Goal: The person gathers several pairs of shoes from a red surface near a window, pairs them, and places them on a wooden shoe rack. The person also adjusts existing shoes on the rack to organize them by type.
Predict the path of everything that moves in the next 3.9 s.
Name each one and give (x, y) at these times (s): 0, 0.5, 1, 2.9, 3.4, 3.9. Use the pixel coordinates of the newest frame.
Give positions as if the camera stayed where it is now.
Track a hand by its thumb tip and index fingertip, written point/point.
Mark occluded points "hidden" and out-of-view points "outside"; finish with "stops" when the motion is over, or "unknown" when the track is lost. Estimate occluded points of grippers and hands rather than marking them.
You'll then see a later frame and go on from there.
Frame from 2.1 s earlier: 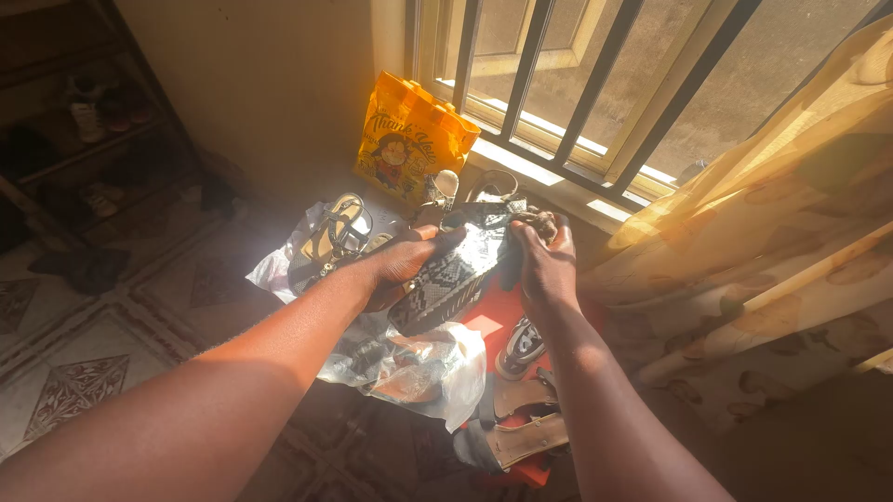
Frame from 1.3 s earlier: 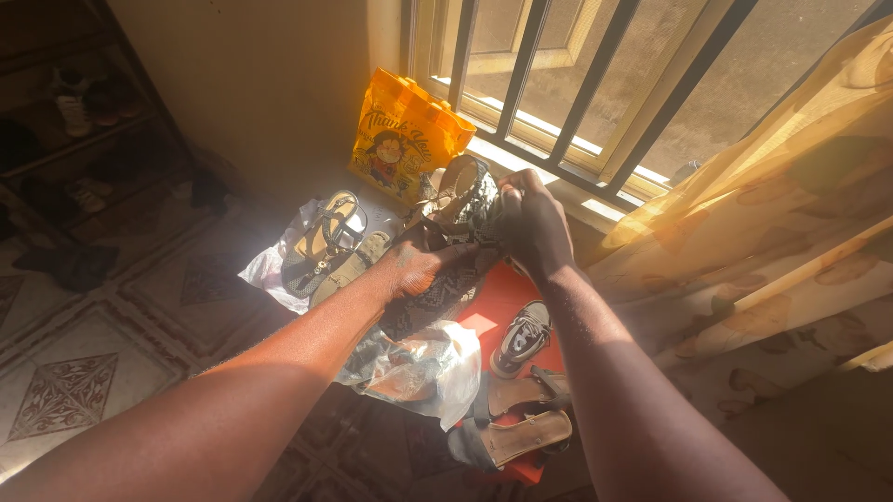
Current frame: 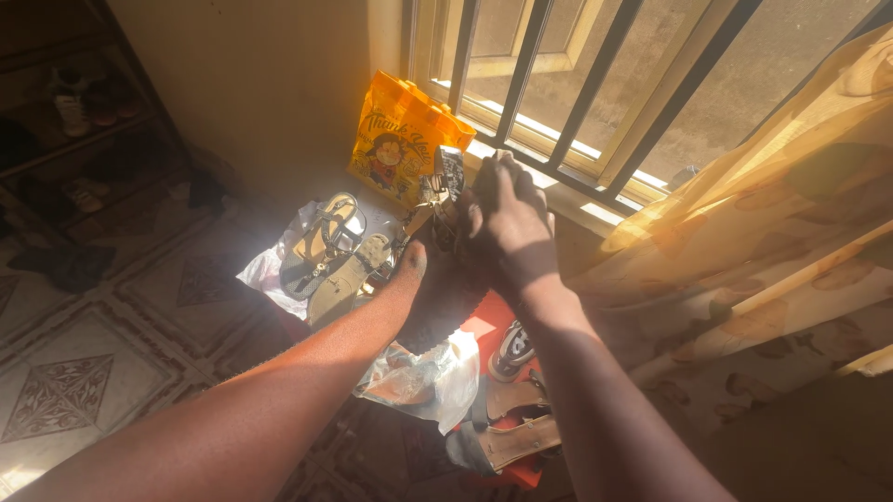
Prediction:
snakeskin wedge sandal: (441, 244) (454, 242) (447, 253) (449, 245) (434, 244) (463, 253)
olive cleaning cloth: (483, 188) (510, 218) (494, 221) (491, 184) (472, 191) (533, 189)
left hand: (476, 278)/(485, 233) (482, 260)/(472, 228) (444, 254)/(450, 229) (462, 264)/(475, 238) (468, 280)/(472, 234) (458, 286)/(465, 248)
right hand: (465, 204)/(492, 156) (511, 172)/(494, 188) (470, 223)/(490, 189) (494, 187)/(497, 172) (472, 210)/(468, 193) (533, 181)/(536, 164)

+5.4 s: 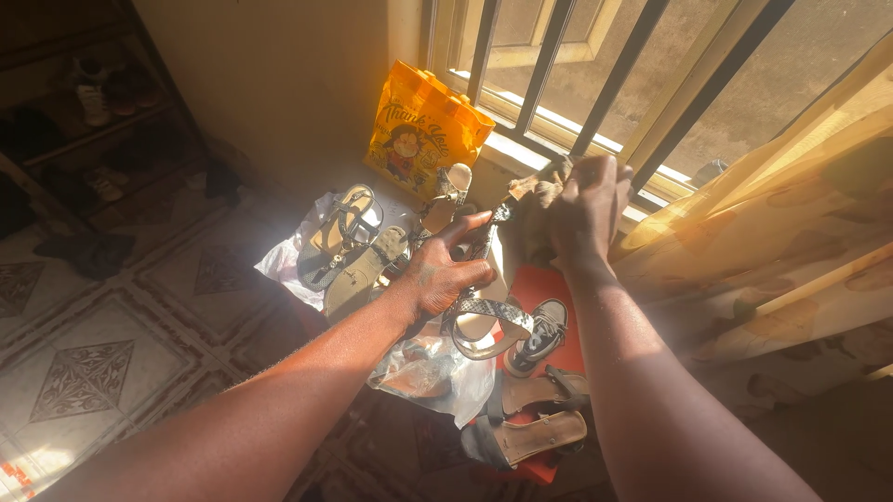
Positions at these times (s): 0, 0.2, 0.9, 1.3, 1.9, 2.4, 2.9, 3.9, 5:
snakeskin wedge sandal: (494, 286) (483, 291) (490, 275) (484, 293) (482, 292) (485, 295) (477, 280) (458, 284) (461, 257)
olive cleaning cloth: (541, 206) (495, 207) (550, 224) (492, 192) (536, 244) (530, 251) (516, 280) (513, 292) (474, 266)
left hand: (496, 278)/(497, 218) (488, 259)/(484, 205) (492, 274)/(498, 213) (489, 280)/(483, 243) (487, 293)/(491, 225) (486, 294)/(487, 235) (471, 280)/(460, 227) (446, 290)/(450, 245) (431, 220)/(438, 238)
right hand: (565, 185)/(576, 171) (489, 195)/(498, 175) (589, 172)/(579, 174) (486, 212)/(494, 167) (552, 186)/(550, 199) (557, 197)/(551, 220) (511, 254)/(533, 240) (506, 250)/(513, 248) (465, 262)/(473, 253)

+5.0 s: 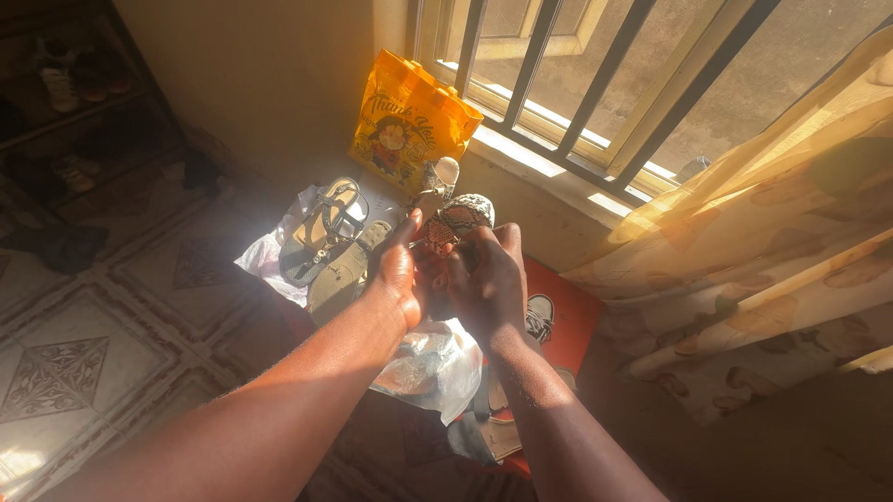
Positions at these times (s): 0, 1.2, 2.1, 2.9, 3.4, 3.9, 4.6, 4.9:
snakeskin wedge sandal: (449, 251) (464, 281) (442, 284) (424, 290) (454, 294) (442, 292) (460, 285) (467, 281)
olive cleaning cloth: (463, 259) (473, 269) (445, 261) (401, 253) (483, 254) (481, 267) (505, 249) (512, 241)
left hand: (419, 214)/(427, 232) (464, 251)/(482, 224) (440, 237)/(446, 213) (429, 241)/(446, 217) (461, 249)/(485, 230) (450, 242)/(474, 227) (456, 233)/(480, 222) (462, 229)/(486, 221)
right hand: (453, 255)/(462, 247) (474, 233)/(466, 225) (447, 232)/(442, 236) (423, 251)/(429, 243) (497, 256)/(487, 248) (480, 248)/(458, 245) (516, 231)/(504, 244) (516, 247)/(498, 249)

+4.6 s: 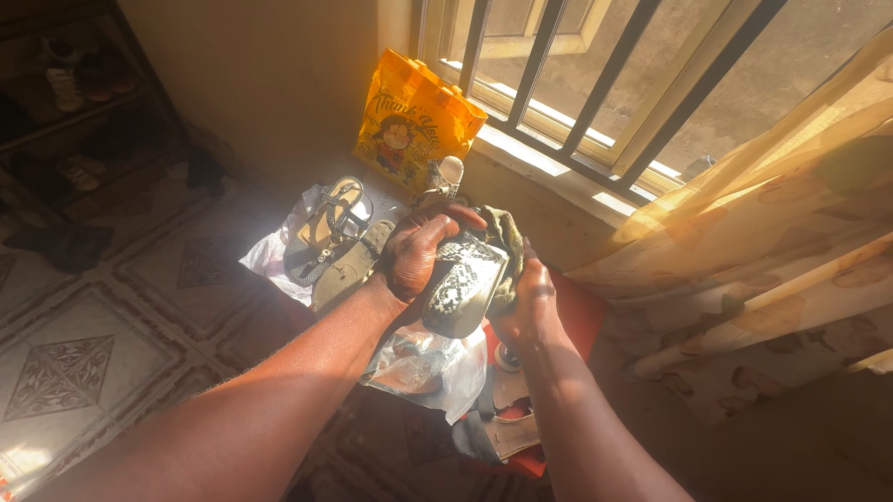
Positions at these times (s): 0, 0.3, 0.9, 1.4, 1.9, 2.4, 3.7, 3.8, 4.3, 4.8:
snakeskin wedge sandal: (460, 284) (465, 281) (485, 276) (485, 268) (453, 246) (455, 247) (368, 290) stops
olive cleaning cloth: (507, 248) (513, 241) (540, 259) (522, 262) (476, 275) (504, 248) (464, 253) (465, 258) (469, 269) (472, 270)
left hand: (457, 232)/(481, 221) (463, 228)/(487, 220) (461, 246)/(472, 234) (461, 228)/(474, 214) (430, 221)/(427, 206) (434, 233)/(437, 211) (456, 242)/(463, 246) (459, 242)/(462, 245) (472, 238)/(466, 251) (444, 243)/(437, 249)
right hand: (518, 230)/(505, 243) (517, 246)/(500, 249) (532, 259)/(513, 260) (478, 302)/(485, 282) (493, 262)/(485, 262) (489, 257)/(495, 252) (452, 276)/(475, 247) (450, 279)/(473, 247) (461, 281)/(476, 257) (475, 289)/(487, 267)

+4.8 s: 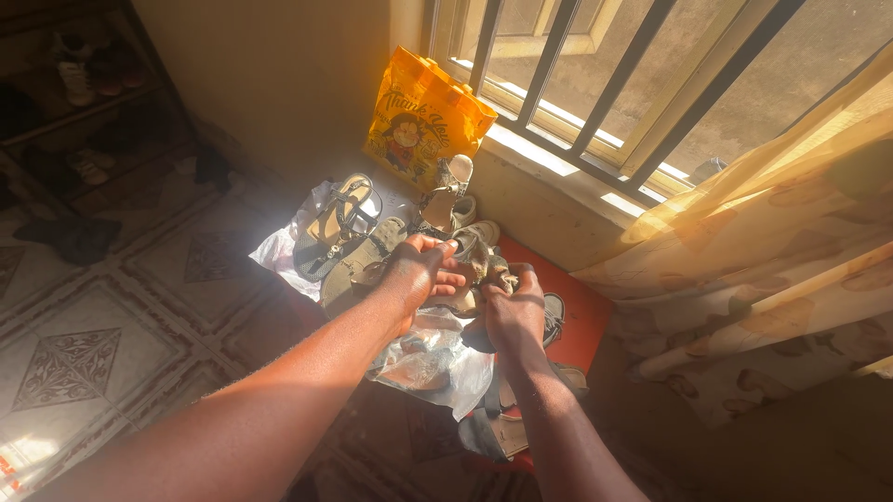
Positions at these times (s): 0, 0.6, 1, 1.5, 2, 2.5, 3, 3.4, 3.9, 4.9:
snakeskin wedge sandal: (380, 283) (417, 324) (430, 313) (435, 294) (433, 290) (439, 282) (444, 285) (461, 292) (504, 299) (564, 310)
olive cleaning cloth: (480, 271) (487, 277) (490, 252) (465, 258) (455, 261) (448, 258) (446, 257) (451, 273) (492, 264) (534, 267)
left hand: (453, 243)/(445, 248) (431, 261)/(418, 288) (441, 259)/(438, 286) (464, 234)/(433, 267) (426, 248)/(428, 274) (441, 233)/(432, 259) (446, 232)/(440, 257) (453, 234)/(445, 264) (464, 245)/(466, 263) (507, 246)/(502, 269)
right hand: (482, 289)/(494, 267) (504, 283)/(499, 263) (500, 262)/(501, 239) (436, 257)/(462, 241) (458, 274)/(448, 252) (446, 285)/(446, 272) (453, 283)/(439, 258) (472, 308)/(453, 300) (486, 293)/(475, 267) (535, 295)/(523, 275)

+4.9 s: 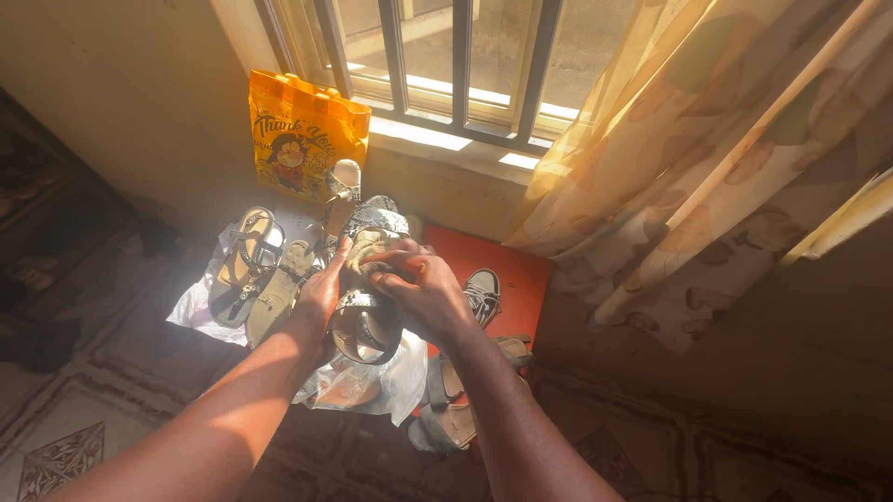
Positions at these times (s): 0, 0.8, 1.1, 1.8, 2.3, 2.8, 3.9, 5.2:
snakeskin wedge sandal: (368, 287) (357, 288) (369, 291) (358, 293) (350, 296) (367, 293) (359, 357) (362, 322)
olive cleaning cloth: (368, 252) (371, 248) (385, 254) (377, 254) (357, 252) (395, 233) (352, 319) (366, 246)
left hand: (346, 239)/(367, 262) (343, 242)/(354, 261) (360, 245)/(363, 260) (364, 248)/(350, 258) (349, 244)/(343, 262) (353, 254)/(355, 269) (354, 284)/(339, 277) (344, 289)/(359, 285)
right hand: (372, 279)/(364, 263) (376, 274)/(361, 245) (391, 255)/(399, 274) (376, 260)/(388, 260) (355, 275)/(356, 257) (378, 261)/(388, 253) (366, 328)/(343, 301) (387, 227)/(375, 215)

